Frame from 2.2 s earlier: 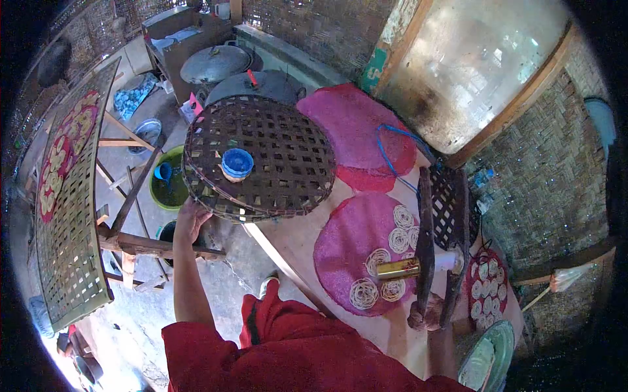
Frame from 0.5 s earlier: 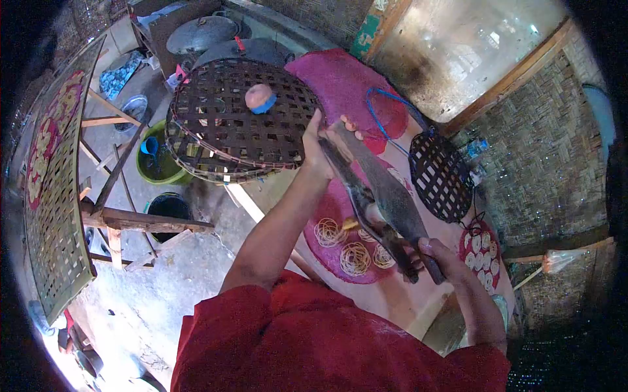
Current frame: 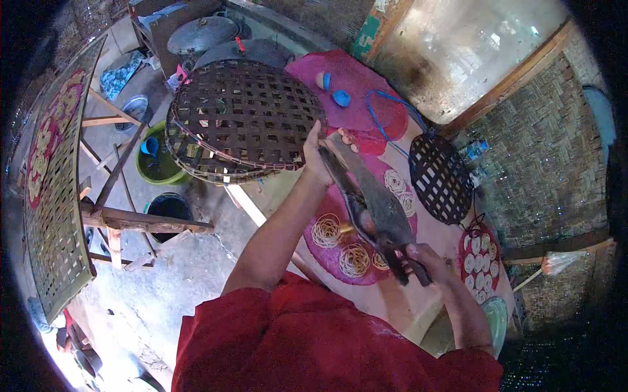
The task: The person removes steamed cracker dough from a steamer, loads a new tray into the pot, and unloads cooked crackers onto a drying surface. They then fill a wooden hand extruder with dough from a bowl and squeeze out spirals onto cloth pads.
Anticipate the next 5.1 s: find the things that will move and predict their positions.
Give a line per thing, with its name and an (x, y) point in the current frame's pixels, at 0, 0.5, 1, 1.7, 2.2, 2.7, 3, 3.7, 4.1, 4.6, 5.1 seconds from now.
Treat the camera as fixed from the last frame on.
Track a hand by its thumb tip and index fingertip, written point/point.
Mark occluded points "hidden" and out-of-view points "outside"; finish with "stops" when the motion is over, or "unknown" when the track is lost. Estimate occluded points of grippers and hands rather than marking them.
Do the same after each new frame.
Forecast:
wooden hand extruder with brass barrel: (374, 208) (366, 193) (234, 273) (229, 275) (344, 218) (383, 186) (386, 175) (389, 182) (372, 179) (404, 168) (410, 160)
left hand: (318, 121)/(337, 132) (259, 66)/(305, 102) (79, 210)/(154, 272) (82, 226)/(150, 280) (202, 71)/(274, 117) (337, 110)/(355, 119) (332, 92)/(353, 102) (335, 101)/(354, 112) (331, 94)/(349, 109) (354, 92)/(369, 105) (361, 82)/(376, 94)
right hand: (409, 246)/(395, 263) (415, 230)/(388, 234) (352, 222)/(343, 211) (344, 225)/(342, 217) (402, 247)/(376, 236) (415, 206)/(395, 227) (419, 197)/(404, 222) (423, 208)/(408, 233) (398, 205)/(383, 227) (430, 185)/(419, 212) (436, 183)/(426, 208)

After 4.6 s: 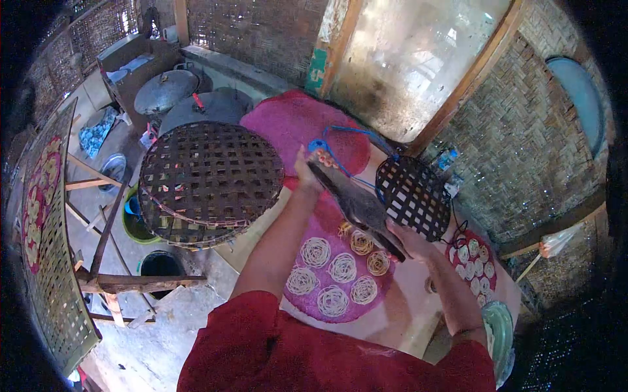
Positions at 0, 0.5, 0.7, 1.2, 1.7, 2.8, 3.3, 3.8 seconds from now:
wooden hand extruder with brass barrel: (361, 209) (364, 201) (360, 206) (359, 197) (350, 181) (342, 181) (361, 252) (481, 312)
left hand: (301, 142)/(318, 152) (305, 131)/(321, 141) (302, 135)/(319, 146) (315, 119)/(329, 135) (292, 120)/(307, 128) (287, 124)/(300, 133) (386, 272)/(390, 250) (434, 343)/(446, 334)
right hand: (390, 221)/(385, 247) (395, 218)/(391, 243) (393, 222)/(388, 249) (386, 216)/(370, 231) (379, 192)/(377, 219) (368, 190)/(368, 217) (429, 240)/(427, 255) (472, 382)/(495, 345)

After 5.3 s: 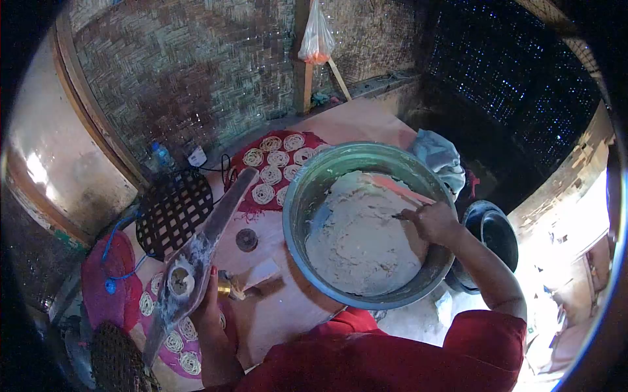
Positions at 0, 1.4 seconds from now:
wooden hand extruder with brass barrel: (185, 277) (332, 192)
orange dough spatula: (397, 189) (461, 226)
left hand: (210, 271)/(197, 259) (347, 193)/(343, 162)
right hand: (421, 224)/(409, 217) (508, 256)/(509, 224)

